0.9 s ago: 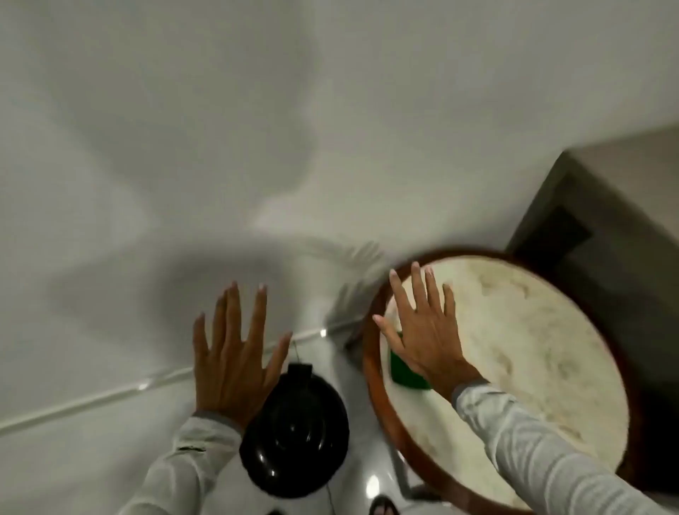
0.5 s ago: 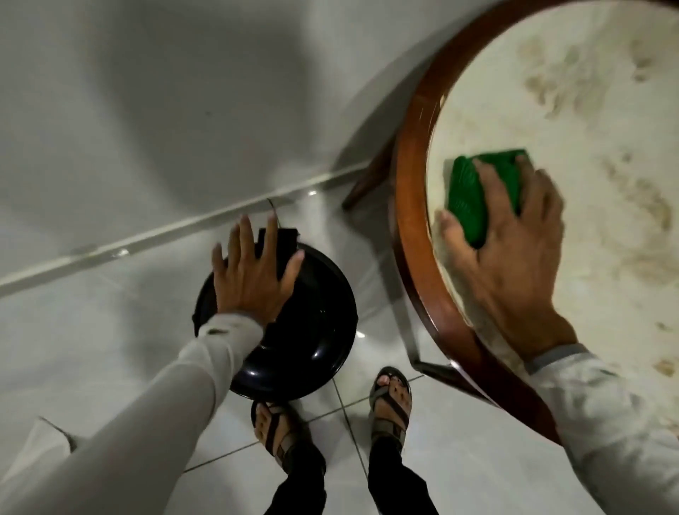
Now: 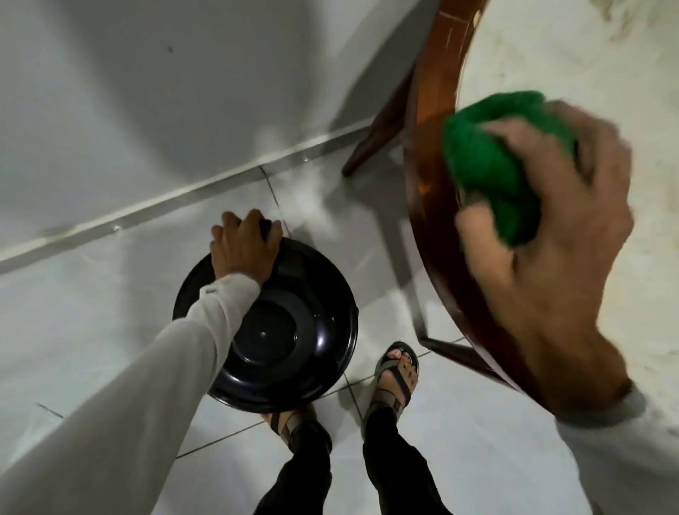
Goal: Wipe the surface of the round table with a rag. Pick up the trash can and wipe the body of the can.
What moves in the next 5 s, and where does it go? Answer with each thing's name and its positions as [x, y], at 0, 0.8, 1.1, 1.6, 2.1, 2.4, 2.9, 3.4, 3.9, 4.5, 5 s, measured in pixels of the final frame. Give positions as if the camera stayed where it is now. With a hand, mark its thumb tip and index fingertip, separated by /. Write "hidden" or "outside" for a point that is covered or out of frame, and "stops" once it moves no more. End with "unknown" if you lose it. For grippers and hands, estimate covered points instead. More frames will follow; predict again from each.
green rag: [503, 159] [342, 358] [256, 380] [244, 370] [255, 358] [284, 310] [244, 370] [259, 373] [312, 319] [317, 329] [299, 348]
black pedal trash can: [267, 323] [244, 391] [255, 403] [247, 396] [241, 385] [245, 385] [237, 400] [233, 397] [252, 422] stops
left hand: [276, 223]/[259, 227] [159, 387]/[166, 387] [195, 427]/[193, 432] [180, 402]/[181, 411] [151, 372]/[156, 380] [152, 378]/[164, 389] [177, 402]/[192, 403] [127, 415]/[152, 410] [233, 443]/[228, 411] [250, 433]/[185, 414] [244, 428]/[177, 413]
right hand: [480, 198]/[493, 134] [339, 379]/[328, 359] [261, 405]/[231, 373] [224, 390]/[220, 373] [240, 377]/[236, 354] [271, 310]/[275, 297] [226, 388]/[222, 370] [249, 394]/[242, 372] [300, 312]/[302, 301] [308, 326]/[312, 313] [291, 351]/[284, 343]

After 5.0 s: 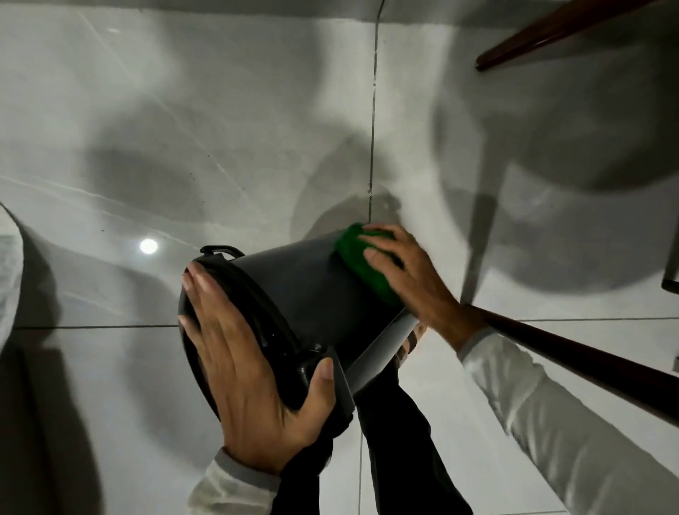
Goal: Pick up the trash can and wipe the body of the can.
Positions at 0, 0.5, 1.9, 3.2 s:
green rag: [367, 259] [348, 289] [367, 328] [481, 171]
black pedal trash can: [299, 324] [298, 322] [321, 344] [346, 324]
left hand: [330, 338]/[213, 277] [335, 341]/[224, 274] [380, 378]/[265, 296] [342, 221]/[323, 248]
right hand: [363, 258]/[352, 245] [338, 294]/[321, 288] [370, 369]/[335, 342] [495, 156]/[488, 133]

